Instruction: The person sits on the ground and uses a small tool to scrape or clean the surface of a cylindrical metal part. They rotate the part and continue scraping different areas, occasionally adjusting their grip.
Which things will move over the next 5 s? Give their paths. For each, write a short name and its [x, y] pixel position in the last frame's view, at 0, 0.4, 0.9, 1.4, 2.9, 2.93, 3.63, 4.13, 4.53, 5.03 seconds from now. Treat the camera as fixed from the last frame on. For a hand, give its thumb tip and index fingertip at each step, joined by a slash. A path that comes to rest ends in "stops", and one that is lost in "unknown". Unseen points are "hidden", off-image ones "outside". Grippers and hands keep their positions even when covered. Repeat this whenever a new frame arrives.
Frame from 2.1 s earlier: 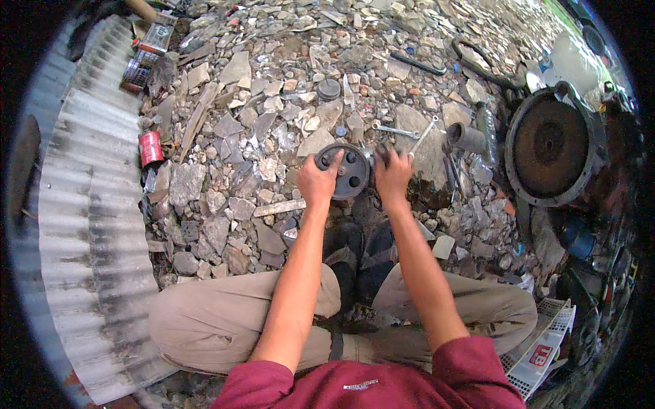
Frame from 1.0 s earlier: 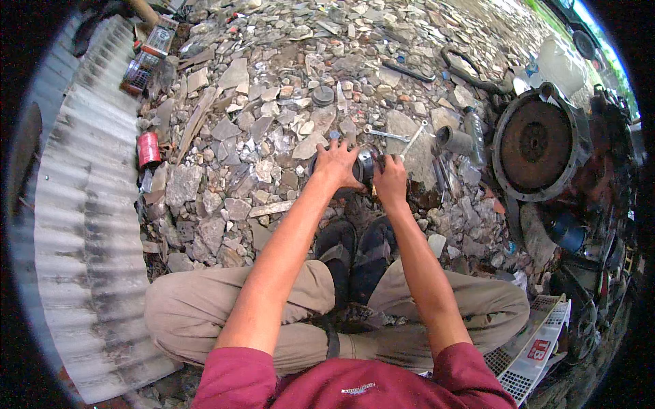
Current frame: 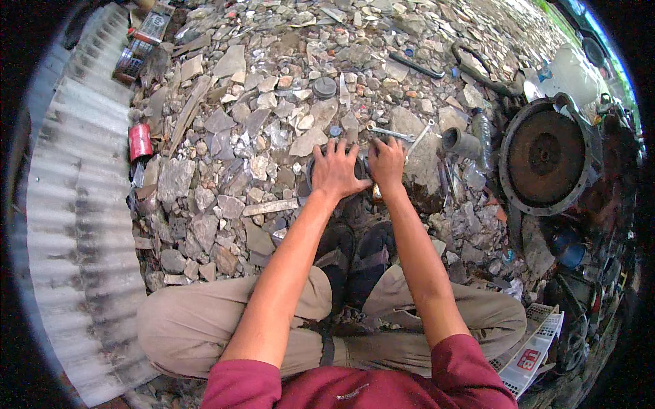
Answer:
metal pump with pulley wheel: [357, 167] [355, 173] [349, 175] [351, 173] [352, 177] [354, 176] [349, 178] stops
folded dark red sandpaper: [374, 149] [374, 155] [371, 167] [377, 170] [387, 128] [394, 134] [377, 159] [374, 149] [371, 146] [364, 152]
left hand: [364, 180]/[352, 148] [358, 154]/[343, 146] [351, 146]/[335, 151] [353, 143]/[339, 149] [348, 141]/[336, 151] [348, 141]/[336, 151] [347, 142]/[333, 153] stops
right hand: [370, 152]/[374, 141] [372, 157]/[374, 147] [372, 168]/[374, 158] [373, 171]/[375, 160] [378, 132]/[385, 130] [382, 133]/[389, 130] [376, 166]/[380, 159] [364, 150]/[374, 145] [363, 146]/[373, 141] [356, 156]/[362, 149]

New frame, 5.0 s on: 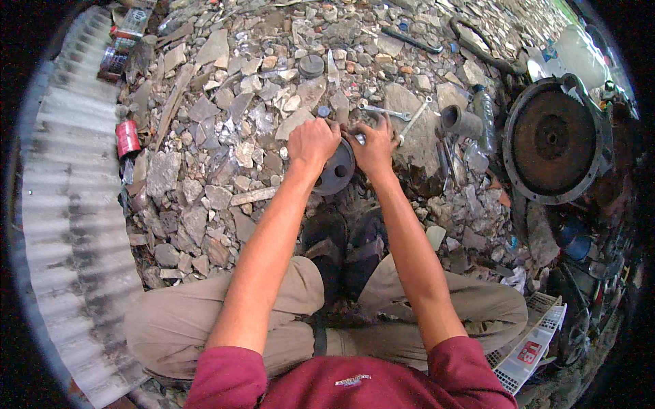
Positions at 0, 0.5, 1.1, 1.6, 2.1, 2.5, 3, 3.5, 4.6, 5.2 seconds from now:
folded dark red sandpaper: [356, 132] [364, 148] [365, 126] [369, 127] [370, 145] [377, 154] [372, 141] [371, 145] [368, 159] [366, 143]
right hand: [348, 137]/[354, 129] [352, 152]/[362, 141] [356, 130]/[366, 121] [356, 130]/[381, 118] [367, 145]/[387, 143] [369, 155]/[383, 154] [367, 153]/[370, 132] [376, 174]/[371, 133] [381, 184]/[371, 140] [380, 168]/[372, 125]

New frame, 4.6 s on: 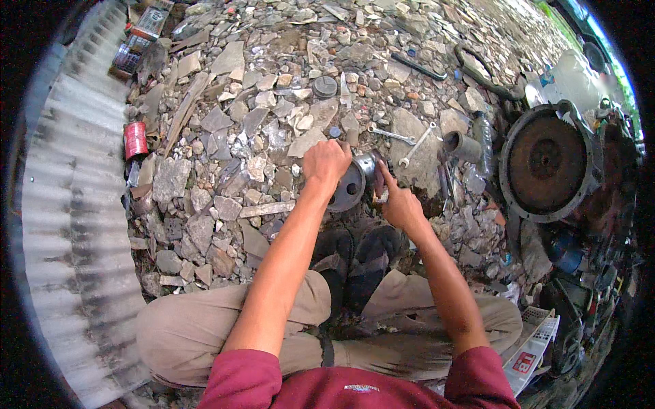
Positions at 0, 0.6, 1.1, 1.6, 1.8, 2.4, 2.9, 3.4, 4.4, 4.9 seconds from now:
metal pump with pulley wheel: [352, 180] [358, 180] [351, 181] [358, 178] [354, 180] [351, 180] [351, 180] [351, 180] [364, 178] [464, 238]
folded dark red sandpaper: [380, 181] [378, 166] [376, 183] [377, 166] [383, 193] [443, 166] [502, 114] [423, 155] hidden hidden
left hand: [345, 144]/[333, 154] [352, 145]/[339, 154] [346, 148]/[332, 154] [349, 143]/[336, 152] [346, 143]/[333, 152] [343, 149]/[324, 132] [381, 78]/[359, 46] [329, 198]/[342, 141] [339, 190]/[333, 173] [454, 238]/[453, 220]
right hand: [390, 204]/[384, 163] [390, 190]/[385, 148] [386, 208]/[383, 164] [384, 183]/[383, 147] [390, 202]/[388, 179] [435, 173]/[445, 162] [507, 138]/[511, 118] [427, 184]/[419, 166] [394, 208]/[407, 163] [457, 270]/[488, 248]

